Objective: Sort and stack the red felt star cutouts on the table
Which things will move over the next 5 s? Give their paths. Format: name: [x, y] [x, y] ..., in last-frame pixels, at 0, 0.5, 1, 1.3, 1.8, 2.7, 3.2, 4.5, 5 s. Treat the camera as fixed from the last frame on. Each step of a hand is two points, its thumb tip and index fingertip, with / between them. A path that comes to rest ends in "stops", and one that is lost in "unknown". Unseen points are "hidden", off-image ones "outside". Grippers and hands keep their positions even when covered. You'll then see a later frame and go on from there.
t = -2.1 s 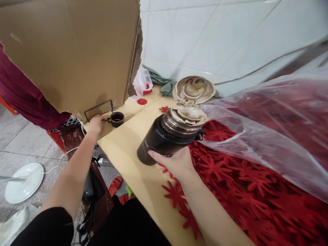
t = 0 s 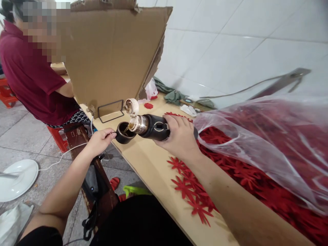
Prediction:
black thermos with flip lid: [159, 128] [165, 128] [167, 126] [170, 124] [173, 120] [174, 117] [173, 116] [157, 121] [151, 113]
small black cup with handle: [126, 133] [127, 137] [126, 138] [126, 138] [128, 138] [129, 134] [129, 131] [123, 127] [118, 121]
left hand: [116, 135]/[114, 140] [116, 139]/[115, 144] [116, 139]/[114, 145] [116, 140]/[114, 145] [117, 141]/[116, 145] [120, 137]/[118, 141] [121, 133]/[119, 137] [116, 129]/[113, 133] [113, 122]/[110, 127]
right hand: [157, 136]/[161, 118] [162, 135]/[163, 116] [164, 132]/[162, 115] [167, 129]/[164, 113] [167, 128]/[164, 110] [170, 124]/[165, 107] [168, 123]/[165, 106] [155, 127]/[157, 113] [146, 125]/[158, 110]

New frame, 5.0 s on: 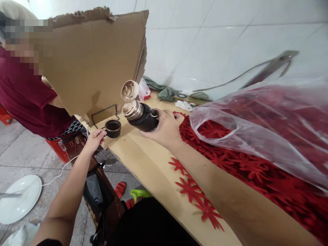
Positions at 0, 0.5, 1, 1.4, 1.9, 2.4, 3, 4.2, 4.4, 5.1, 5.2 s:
black thermos with flip lid: [144, 117] [158, 118] [163, 150] [139, 224] [141, 233] [146, 228] [175, 104] [136, 100] stops
left hand: [108, 131]/[105, 136] [108, 130]/[107, 133] [108, 121]/[122, 125] [166, 159]/[195, 191] [167, 204]/[177, 210] [155, 171]/[172, 172] [136, 168]/[141, 153] [137, 168]/[143, 153] [132, 172]/[136, 160] [100, 167]/[100, 164] [96, 165]/[96, 161]
right hand: [141, 130]/[151, 113] [144, 130]/[159, 113] [151, 174]/[150, 149] outside/[125, 197] outside/[131, 216] outside/[137, 215] [158, 114]/[168, 106] [132, 112]/[145, 107] [129, 135]/[136, 125] [105, 171]/[105, 160] [106, 190]/[109, 184]

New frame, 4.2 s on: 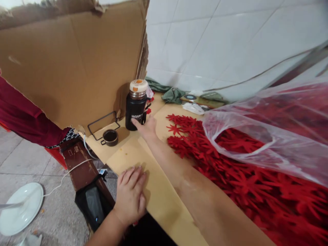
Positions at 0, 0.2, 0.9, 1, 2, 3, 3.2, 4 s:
left hand: [141, 192]/[147, 173] [135, 199]/[139, 186] [95, 193]/[95, 188] [91, 190]/[91, 185] [187, 237]/[212, 241] outside outside unknown
right hand: [132, 120]/[147, 113] [129, 148]/[137, 135] [101, 200]/[101, 181] [103, 223]/[108, 211] outside/[182, 230] outside unknown

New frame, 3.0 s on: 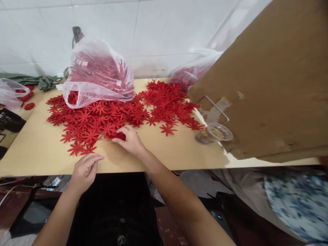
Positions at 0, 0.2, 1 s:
left hand: [97, 163]/[103, 159] [109, 142]/[112, 137] [108, 125]/[117, 124]
right hand: [113, 139]/[116, 133] [124, 123]/[123, 127] [147, 111]/[147, 111]

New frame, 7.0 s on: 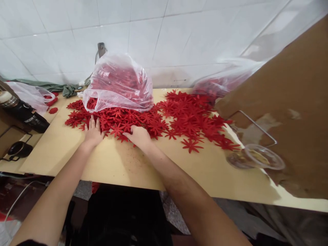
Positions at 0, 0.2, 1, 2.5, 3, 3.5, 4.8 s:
left hand: [105, 131]/[98, 119] [104, 133]/[97, 121] [130, 127]/[140, 119] unknown
right hand: [124, 133]/[131, 134] [133, 128]/[139, 136] [139, 131]/[130, 123] unknown

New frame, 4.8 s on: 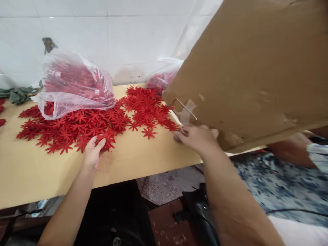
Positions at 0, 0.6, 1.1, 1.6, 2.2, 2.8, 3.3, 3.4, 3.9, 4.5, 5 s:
small stack of red felt stars: [107, 139] [106, 139] [109, 138] [107, 144] [101, 150] [104, 146] [106, 145] [106, 145] [102, 148] [106, 148] [107, 152]
red felt star cutout: hidden hidden hidden [119, 130] [114, 136] [112, 134] [128, 125] [120, 128] [118, 129] [130, 125] [128, 129]
left hand: [108, 139]/[103, 137] [107, 143]/[107, 139] [110, 145]/[107, 141] [106, 144]/[104, 142] [102, 143]/[102, 142] [104, 143]/[103, 147] [103, 142]/[102, 148] [103, 142]/[102, 148] [100, 140]/[101, 147] [105, 143]/[103, 148] [104, 144]/[104, 149]
right hand: [176, 132]/[181, 135] [105, 139]/[109, 136] [109, 134]/[114, 134] [115, 131]/[117, 129] [112, 133]/[113, 135] [109, 136]/[112, 135] [118, 129]/[124, 132] [118, 129]/[123, 135] [111, 134]/[118, 136] [124, 124]/[130, 129] [125, 120]/[130, 127]

